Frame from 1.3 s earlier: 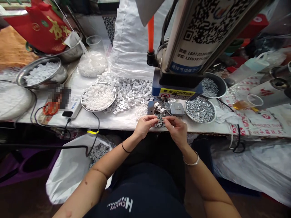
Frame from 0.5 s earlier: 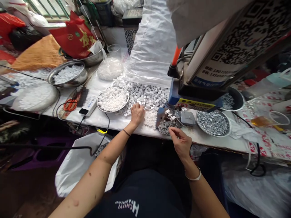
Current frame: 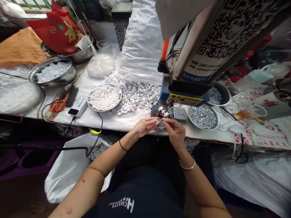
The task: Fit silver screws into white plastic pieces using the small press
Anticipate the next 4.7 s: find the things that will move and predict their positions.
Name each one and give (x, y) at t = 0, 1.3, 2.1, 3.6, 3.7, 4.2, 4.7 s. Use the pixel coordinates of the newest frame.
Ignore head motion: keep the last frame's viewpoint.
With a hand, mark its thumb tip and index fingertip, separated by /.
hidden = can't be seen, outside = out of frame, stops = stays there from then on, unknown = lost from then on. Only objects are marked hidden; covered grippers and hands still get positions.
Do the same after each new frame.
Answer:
small white plastic piece: (157, 122) (164, 109) (164, 110) hidden hidden hidden hidden
silver screw: hidden hidden hidden hidden hidden (204, 115) (161, 124)
left hand: (158, 120)/(158, 119) (161, 108)/(163, 105) (165, 113)/(167, 109) (161, 123)/(158, 122) (161, 124)/(158, 123) (157, 120)/(157, 123) (160, 124)/(161, 126)
right hand: (164, 123)/(164, 121) (168, 109)/(167, 109) (171, 113)/(166, 109) (197, 118)/(197, 119) (197, 118)/(196, 119) (203, 116)/(201, 116) (163, 125)/(159, 122)

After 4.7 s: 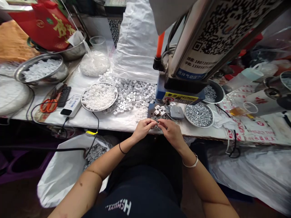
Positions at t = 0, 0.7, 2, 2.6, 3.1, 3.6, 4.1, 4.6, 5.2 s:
small white plastic piece: hidden hidden (158, 120) (163, 110) (160, 108) (162, 108) (160, 108) (161, 106) (162, 103)
left hand: (157, 122)/(157, 125) (140, 102)/(139, 103) (158, 126)/(161, 115) (161, 119)/(159, 105) (162, 113)/(161, 104) (162, 111)/(163, 107) (157, 107)/(160, 103) (160, 105)/(161, 104) (160, 103)/(161, 103)
right hand: (160, 124)/(156, 121) (161, 125)/(159, 123) (157, 123)/(156, 119) (165, 112)/(164, 111) (163, 109)/(160, 109) (170, 112)/(163, 107) (176, 120)/(171, 117) (160, 115)/(155, 110) (168, 105)/(167, 105)

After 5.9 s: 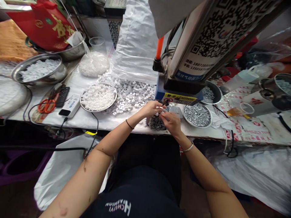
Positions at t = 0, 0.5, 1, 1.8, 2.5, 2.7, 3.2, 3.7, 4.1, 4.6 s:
small white plastic piece: hidden hidden hidden hidden hidden hidden (151, 120) (154, 123) (155, 124) (157, 125)
left hand: (164, 110)/(165, 110) (157, 123)/(155, 123) (155, 121)/(157, 122) (156, 124)/(157, 121) (138, 105)/(139, 106) (138, 107)/(139, 107) (150, 119)/(152, 116) (154, 122)/(154, 116) (155, 123)/(155, 118) (157, 125)/(158, 120)
right hand: (160, 116)/(159, 116) (192, 117)/(193, 118) (194, 116)/(195, 118) (157, 126)/(153, 121) (159, 127)/(159, 124) (158, 129)/(158, 127) (158, 120)/(157, 119) (156, 127)/(153, 123) (158, 125)/(154, 123) (160, 124)/(157, 123)

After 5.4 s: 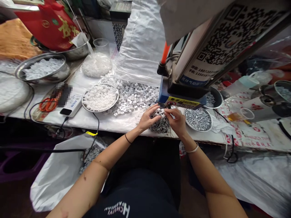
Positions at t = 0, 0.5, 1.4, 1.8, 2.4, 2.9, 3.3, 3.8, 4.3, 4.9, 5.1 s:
silver screw: hidden hidden hidden hidden hidden hidden hidden hidden (198, 117) (183, 121) (168, 126)
left hand: (161, 117)/(161, 108) (160, 115)/(161, 106) (163, 114)/(163, 109) (164, 114)/(164, 110) (140, 138)/(144, 133) (132, 118)/(132, 116) (136, 116)/(137, 116) (162, 112)/(164, 112) (162, 115)/(164, 113) (160, 129)/(160, 128) (160, 126)/(161, 125)
right hand: (166, 112)/(164, 111) (163, 111)/(160, 111) (177, 127)/(173, 118) (174, 127)/(173, 118) (173, 127)/(174, 120) (173, 127)/(174, 120) (189, 122)/(190, 117) (193, 119)/(192, 120) (199, 118)/(198, 116) (185, 123)/(183, 120) (170, 127)/(170, 125)

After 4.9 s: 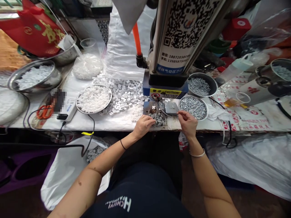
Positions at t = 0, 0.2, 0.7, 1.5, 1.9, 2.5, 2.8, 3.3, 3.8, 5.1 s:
silver screw: (177, 113) (162, 118) (156, 119) (157, 121) (157, 121) hidden hidden hidden hidden hidden
small white plastic piece: hidden hidden hidden hidden (138, 103) (151, 119) (151, 120) (155, 105) (154, 105) hidden
left hand: (155, 122)/(156, 122) (154, 120)/(156, 119) (155, 118)/(156, 120) (143, 105)/(144, 103) (141, 104)/(141, 103) (152, 118)/(153, 114) (152, 119)/(154, 116) (155, 110)/(154, 102) (156, 109)/(156, 102) (157, 111)/(155, 109)
right hand: (179, 114)/(178, 111) (164, 120)/(164, 117) (156, 120)/(155, 118) (158, 124)/(157, 121) (159, 123)/(158, 122) (154, 120)/(150, 118) (153, 126)/(149, 122) (157, 104)/(156, 104) (156, 107)/(152, 107) (189, 114)/(188, 114)

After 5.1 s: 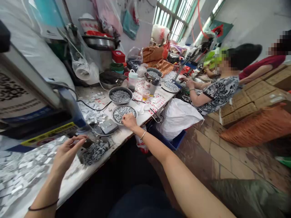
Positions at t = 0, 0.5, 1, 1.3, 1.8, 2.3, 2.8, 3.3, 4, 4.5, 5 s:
silver screw: hidden (116, 125) (114, 130) (114, 133) (109, 138) (99, 143) (88, 151) (82, 154) (82, 155) (82, 151) (79, 153)
left hand: (85, 140)/(85, 139) (84, 141)/(88, 135) (82, 146)/(71, 140) (92, 154)/(90, 152) (96, 147)/(97, 147) (92, 149)/(93, 148) (85, 152)/(89, 153) (79, 155)/(83, 157) (79, 155)/(83, 157) (79, 155)/(80, 155) (75, 154)/(82, 150)
right hand: (123, 120)/(123, 120) (118, 126)/(114, 125) (117, 131)/(113, 131) (114, 133)/(114, 132) (109, 138)/(108, 137) (100, 145)/(99, 143) (90, 149)/(89, 151) (83, 155)/(84, 156) (81, 155)/(83, 157) (83, 149)/(84, 149) (83, 154)/(78, 154)

